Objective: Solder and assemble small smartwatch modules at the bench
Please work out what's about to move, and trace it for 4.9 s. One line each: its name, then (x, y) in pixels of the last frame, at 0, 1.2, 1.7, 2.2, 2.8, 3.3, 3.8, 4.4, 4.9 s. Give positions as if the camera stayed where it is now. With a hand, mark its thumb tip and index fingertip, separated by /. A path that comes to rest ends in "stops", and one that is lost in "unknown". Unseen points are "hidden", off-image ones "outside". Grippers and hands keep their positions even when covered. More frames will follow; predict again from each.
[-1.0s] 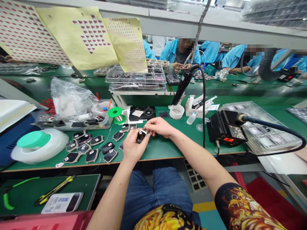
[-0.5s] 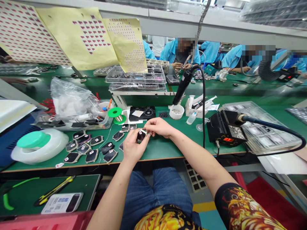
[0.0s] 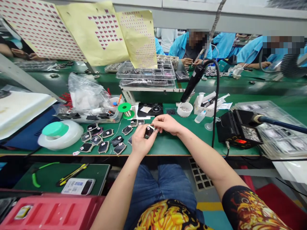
right hand: (151, 125)/(153, 127) (151, 125)/(154, 127) (151, 123)/(151, 126) (152, 122)/(151, 125) (155, 124)/(161, 124) (156, 126)/(161, 126) stops

